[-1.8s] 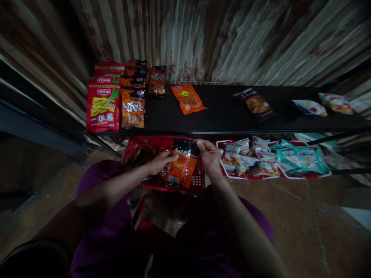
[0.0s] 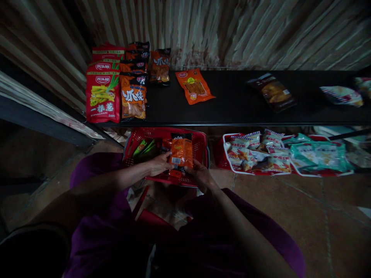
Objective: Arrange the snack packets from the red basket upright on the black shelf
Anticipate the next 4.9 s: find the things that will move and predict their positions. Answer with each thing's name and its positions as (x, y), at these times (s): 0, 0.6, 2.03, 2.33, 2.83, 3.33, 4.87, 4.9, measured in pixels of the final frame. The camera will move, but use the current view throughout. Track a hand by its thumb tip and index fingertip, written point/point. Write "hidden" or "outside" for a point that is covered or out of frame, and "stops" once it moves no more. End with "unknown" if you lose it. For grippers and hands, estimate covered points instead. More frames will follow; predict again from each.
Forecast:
orange and black snack packet: (181, 153) (181, 157) (181, 152) (183, 153) (174, 158) (172, 159) (176, 153) (176, 153)
left hand: (176, 169)/(179, 156) (172, 175)/(179, 157) (180, 171)/(178, 150) (173, 162)/(175, 150) (165, 139)/(164, 141) (165, 139)/(162, 142) (172, 169)/(173, 160) (171, 169)/(173, 159)
right hand: (184, 167)/(184, 159) (188, 158)/(187, 158) (180, 157)/(181, 148) (182, 161)/(184, 153) (178, 164)/(179, 159) (177, 168)/(175, 160) (179, 159)/(180, 158) (179, 159)/(179, 158)

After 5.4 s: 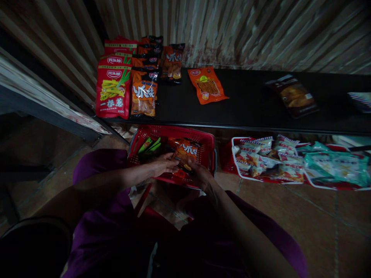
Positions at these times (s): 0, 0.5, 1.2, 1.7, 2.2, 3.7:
orange and black snack packet: (186, 153) (187, 156) (188, 162) (192, 159) (199, 141) (190, 77)
left hand: (180, 163)/(179, 156) (178, 171)/(178, 158) (180, 181)/(182, 168) (180, 177)/(184, 167) (181, 159)/(189, 149) (174, 104)/(179, 83)

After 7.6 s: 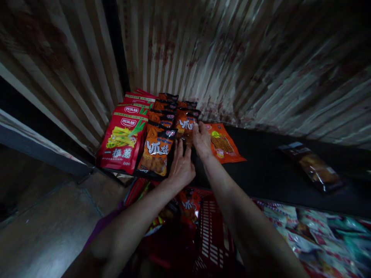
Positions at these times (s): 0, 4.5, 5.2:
orange and black snack packet: (189, 208) (189, 225) (190, 232)
left hand: (189, 165)/(190, 145) (190, 201)/(184, 195) (193, 202)/(189, 203)
right hand: (195, 124)/(197, 122) (208, 215)/(199, 206) (208, 210)/(206, 212)

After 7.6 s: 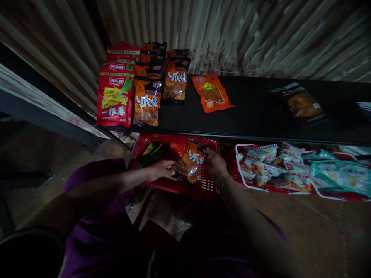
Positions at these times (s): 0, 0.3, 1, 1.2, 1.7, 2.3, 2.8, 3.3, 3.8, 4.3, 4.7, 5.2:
orange and black snack packet: (190, 161) (191, 162) (180, 159) (177, 156) (178, 156) (178, 157) (175, 160) (179, 161) (179, 163) (178, 167) (183, 175) (186, 176)
left hand: (177, 176)/(181, 168) (179, 167)/(180, 163) (177, 160)/(176, 157) (175, 157)/(174, 155) (173, 158)/(173, 156) (172, 153)/(176, 156) (172, 150)/(176, 152) (177, 151)/(175, 154) (175, 152)/(178, 155) (181, 166)/(183, 165) (183, 178)/(187, 173) (190, 174)/(192, 168)
right hand: (205, 148)/(207, 150) (203, 148)/(205, 150) (195, 154)/(192, 155) (190, 163)/(188, 160) (189, 173)/(189, 166) (189, 176)/(185, 169) (188, 172)/(182, 163) (186, 170)/(183, 159) (187, 167)/(183, 160) (195, 160)/(190, 157) (194, 157)/(191, 155) (195, 156)/(193, 158)

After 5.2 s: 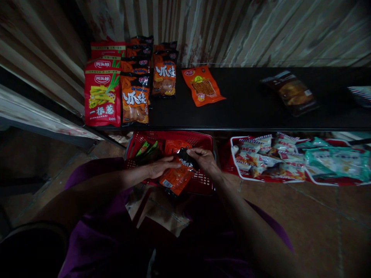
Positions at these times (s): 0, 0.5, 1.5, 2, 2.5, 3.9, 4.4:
orange and black snack packet: (179, 171) (176, 171) (171, 158) (171, 156) (172, 157) (179, 158) (176, 156)
left hand: (182, 169)/(184, 163) (178, 160)/(179, 157) (167, 148)/(172, 148) (165, 146)/(170, 146) (167, 146)/(170, 147) (176, 161)/(175, 158) (174, 159)/(173, 156)
right hand: (187, 150)/(186, 153) (191, 153)/(190, 152) (182, 162)/(180, 154) (181, 162)/(179, 150) (180, 163)/(176, 151) (185, 166)/(181, 160) (180, 169)/(180, 153)

